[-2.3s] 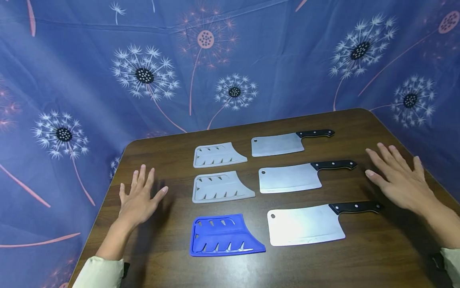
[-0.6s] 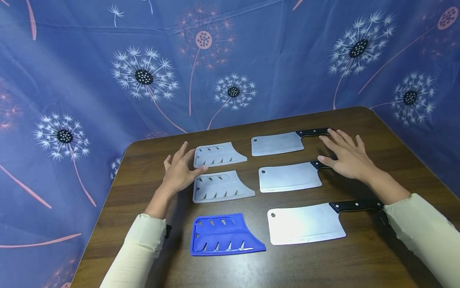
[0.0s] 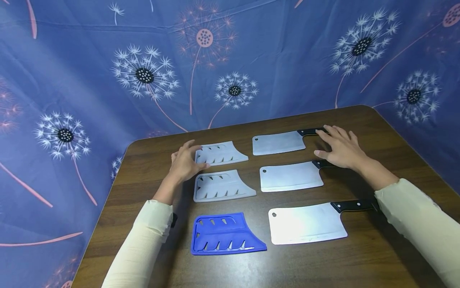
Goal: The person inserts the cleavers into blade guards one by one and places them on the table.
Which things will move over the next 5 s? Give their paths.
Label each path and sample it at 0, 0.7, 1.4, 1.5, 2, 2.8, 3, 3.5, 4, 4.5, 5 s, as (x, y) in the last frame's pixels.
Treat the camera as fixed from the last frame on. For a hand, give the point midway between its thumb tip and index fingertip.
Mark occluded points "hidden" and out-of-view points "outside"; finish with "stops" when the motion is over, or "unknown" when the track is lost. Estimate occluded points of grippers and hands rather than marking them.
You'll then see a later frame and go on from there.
steel cleaver with black handle: (288, 141) (288, 141) (288, 141) (288, 141) (289, 141) (285, 141) (285, 141) (288, 142) (289, 130) (291, 122) (295, 119)
translucent white blade guard: (218, 154) (218, 154) (218, 154) (218, 154) (218, 153) (218, 153) (218, 153) (218, 153) (217, 148) (215, 140) (213, 137)
right hand: (322, 141) (318, 135) (317, 131) (317, 131) (317, 132) (314, 133) (315, 133) (318, 132) (321, 122) (329, 116) (338, 112)

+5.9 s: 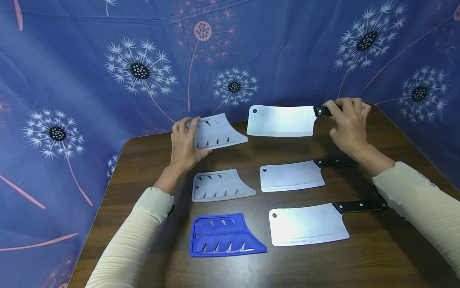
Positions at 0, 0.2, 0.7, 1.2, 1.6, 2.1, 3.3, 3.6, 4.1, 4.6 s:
steel cleaver with black handle: (294, 120) (293, 121) (294, 122) (293, 122) (293, 122) (294, 122) (292, 125) (293, 124) (292, 126) (282, 129)
right hand: (339, 110) (338, 110) (338, 110) (338, 111) (340, 112) (341, 112) (337, 115) (338, 114) (336, 116) (324, 116)

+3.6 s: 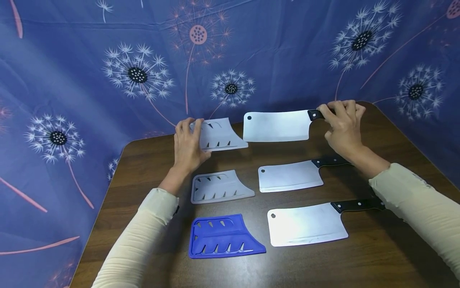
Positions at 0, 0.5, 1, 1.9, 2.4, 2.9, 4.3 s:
steel cleaver with black handle: (289, 125) (288, 126) (279, 129) (259, 133) (251, 135) (251, 135) (252, 142)
translucent white blade guard: (215, 135) (214, 135) (218, 134) (230, 135) (234, 137) (235, 137) (236, 146)
left hand: (209, 136) (208, 136) (213, 135) (224, 135) (228, 137) (230, 138) (234, 146)
right hand: (333, 114) (331, 116) (319, 116) (299, 120) (288, 123) (285, 123) (277, 132)

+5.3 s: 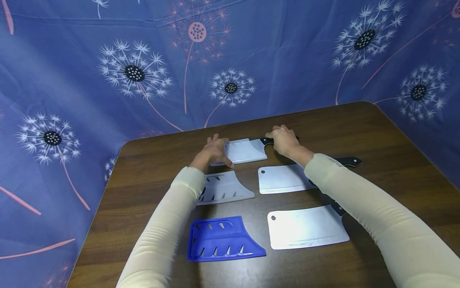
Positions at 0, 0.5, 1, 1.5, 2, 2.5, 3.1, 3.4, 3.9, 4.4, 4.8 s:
steel cleaver with black handle: (300, 177) (300, 177) (300, 177) (300, 177) (300, 177) (300, 177) (303, 175) (303, 175) (302, 175) (301, 161) (303, 144)
translucent white blade guard: (218, 188) (218, 188) (218, 188) (218, 188) (218, 188) (218, 188) (220, 187) (220, 187) (220, 188) (221, 175) (215, 156)
left hand: (236, 153) (234, 150) (230, 156) (223, 170) (220, 181) (224, 188) (225, 189) (225, 189) (225, 190) (223, 174) (217, 158)
right hand: (277, 139) (277, 136) (288, 139) (306, 144) (323, 155) (333, 162) (330, 164) (332, 164) (332, 164) (339, 150) (345, 135)

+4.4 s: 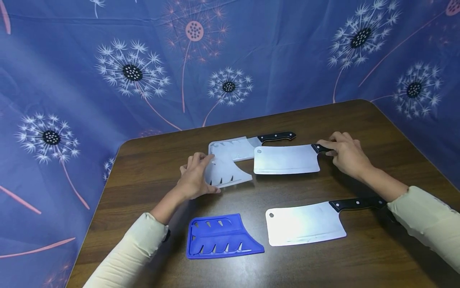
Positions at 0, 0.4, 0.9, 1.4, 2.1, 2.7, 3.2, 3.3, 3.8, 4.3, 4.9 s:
steel cleaver with black handle: (298, 158) (300, 142) (297, 132) (296, 132) (297, 133) (293, 140) (298, 130) (298, 131) (297, 132) (298, 133) (297, 137)
translucent white blade guard: (219, 174) (213, 155) (211, 147) stops
left hand: (221, 173) (215, 156) (213, 149) (212, 147) unknown
right hand: (335, 148) (341, 133) (342, 122) (343, 122) (343, 122) (336, 128) (346, 121) (346, 121) (345, 122) (346, 123) (343, 126)

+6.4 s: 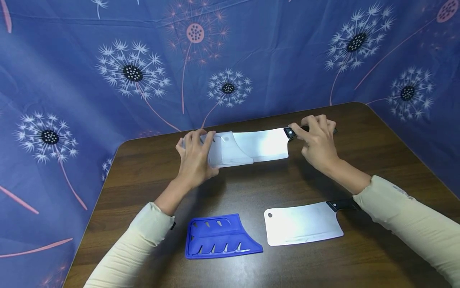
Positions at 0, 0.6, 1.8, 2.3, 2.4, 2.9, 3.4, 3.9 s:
steel cleaver with black handle: (268, 145) (266, 146) (249, 154) (250, 160) (251, 162) (251, 169) (251, 175) (252, 177)
translucent white blade guard: (218, 150) (218, 152) (233, 159) (234, 164) (234, 166) (235, 172) (235, 178) (236, 181)
left hand: (220, 152) (221, 154) (235, 158) (236, 164) (236, 165) (238, 173) (239, 180) (240, 183)
right hand: (307, 131) (305, 130) (276, 140) (276, 147) (276, 149) (276, 157) (275, 164) (274, 167)

